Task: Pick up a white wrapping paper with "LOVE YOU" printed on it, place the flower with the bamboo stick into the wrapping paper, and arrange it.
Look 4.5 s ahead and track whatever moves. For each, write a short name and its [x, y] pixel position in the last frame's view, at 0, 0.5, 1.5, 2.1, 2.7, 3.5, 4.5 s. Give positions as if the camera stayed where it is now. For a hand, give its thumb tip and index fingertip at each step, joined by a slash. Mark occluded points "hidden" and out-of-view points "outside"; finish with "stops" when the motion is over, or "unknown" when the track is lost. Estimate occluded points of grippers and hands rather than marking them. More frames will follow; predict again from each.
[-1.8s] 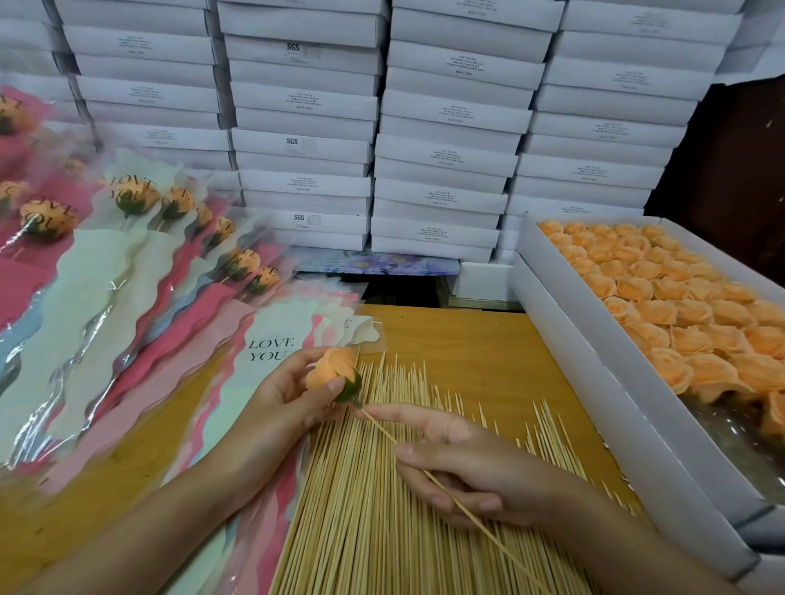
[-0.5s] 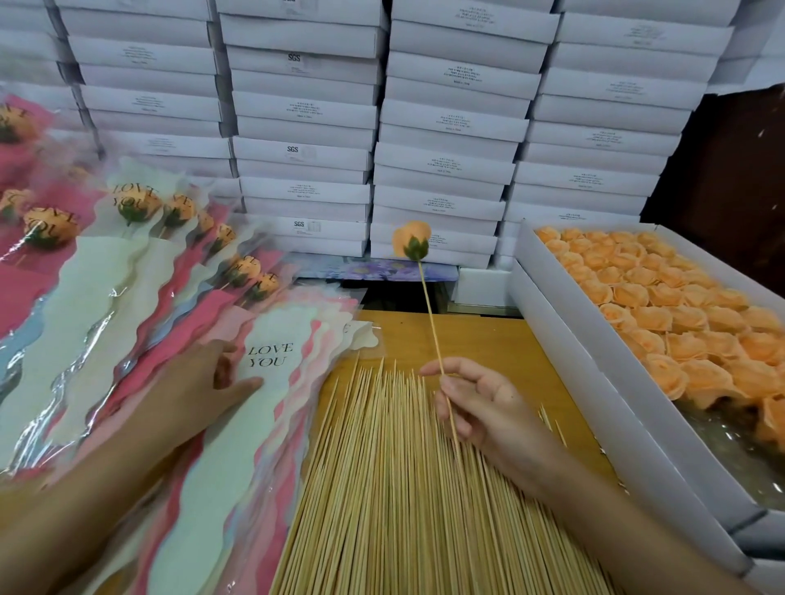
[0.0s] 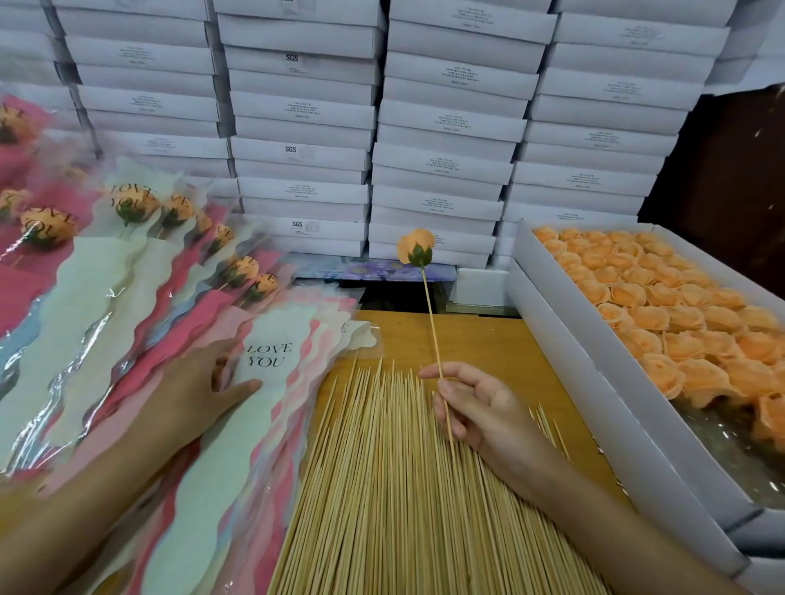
orange flower on bamboo stick: [417, 249] [416, 253] [437, 250] [477, 249] [484, 248] [539, 232] [632, 166]
white LOVE YOU wrapping sleeve: [223, 451] [223, 449] [250, 455] [316, 496] [335, 508] [337, 527] [352, 533]
left hand: [259, 382]/[244, 339] [245, 367]/[243, 352] [276, 378]/[309, 332] [328, 408]/[336, 398] [351, 410]/[374, 382] [361, 400]/[363, 390] [358, 404]/[358, 408]
right hand: [436, 384]/[415, 376] [435, 386]/[414, 378] [446, 374]/[427, 367] [464, 365]/[446, 357] [467, 364]/[449, 355] [465, 347]/[463, 322] [504, 277]/[490, 281]

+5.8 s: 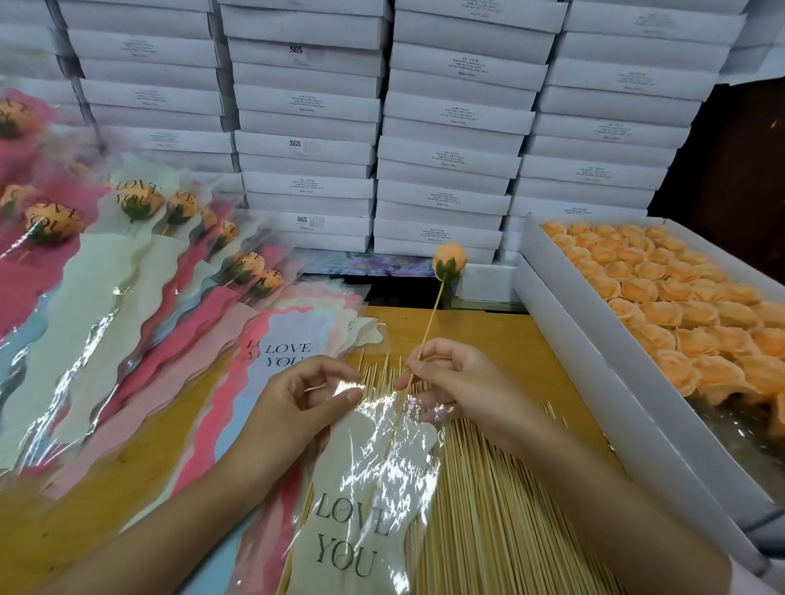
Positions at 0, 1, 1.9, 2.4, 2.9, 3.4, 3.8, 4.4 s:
orange flower on bamboo stick: [449, 261] [513, 228] [489, 267] [476, 276] [506, 299] [473, 313] [446, 329] [436, 337]
white LOVE YOU wrapping sleeve: [358, 521] [358, 486] [350, 492] [347, 483] [342, 496] stops
left hand: [361, 394]/[361, 380] [390, 463]/[379, 441] [384, 453]/[390, 436] [379, 441]/[389, 403] [376, 478]/[369, 434] [376, 454]/[383, 434] [379, 463]/[384, 429] [382, 458]/[383, 427]
right hand: [406, 358]/[404, 364] [470, 300]/[465, 277] [477, 308]/[451, 296] [465, 310]/[434, 326] [506, 293]/[511, 273] [479, 302]/[478, 291] [452, 320]/[446, 307] [434, 321]/[435, 318]

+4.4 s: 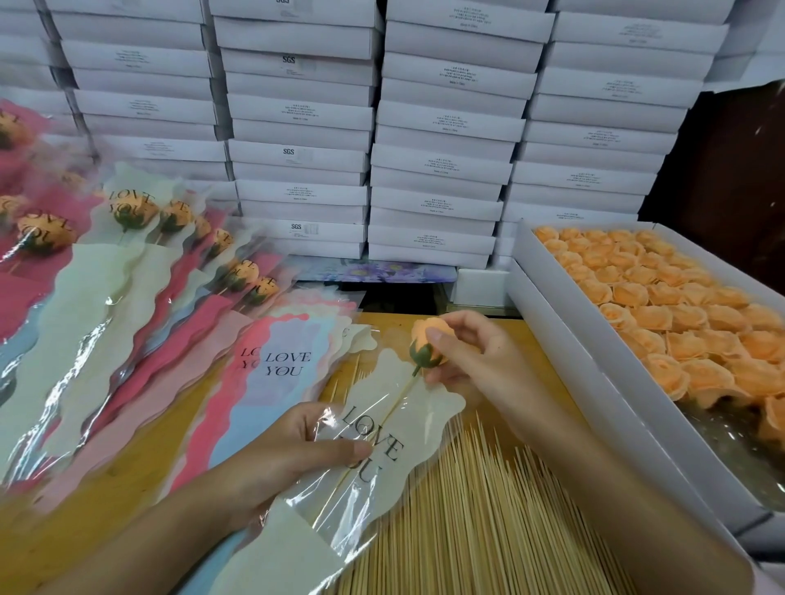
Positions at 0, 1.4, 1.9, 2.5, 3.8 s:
orange flower on bamboo stick: [429, 343] [437, 351] [423, 356] [419, 366] [428, 388]
white LOVE YOU wrapping sleeve: [331, 501] [328, 484] [320, 479] [321, 483] [329, 487]
left hand: [375, 466]/[376, 435] [362, 466]/[386, 425] [343, 466]/[379, 433] [359, 465]/[383, 442] [348, 483]/[377, 405]
right hand: [427, 328]/[428, 325] [441, 327]/[445, 335] [445, 318]/[445, 331] [419, 347]/[448, 352] [428, 360]/[466, 350]

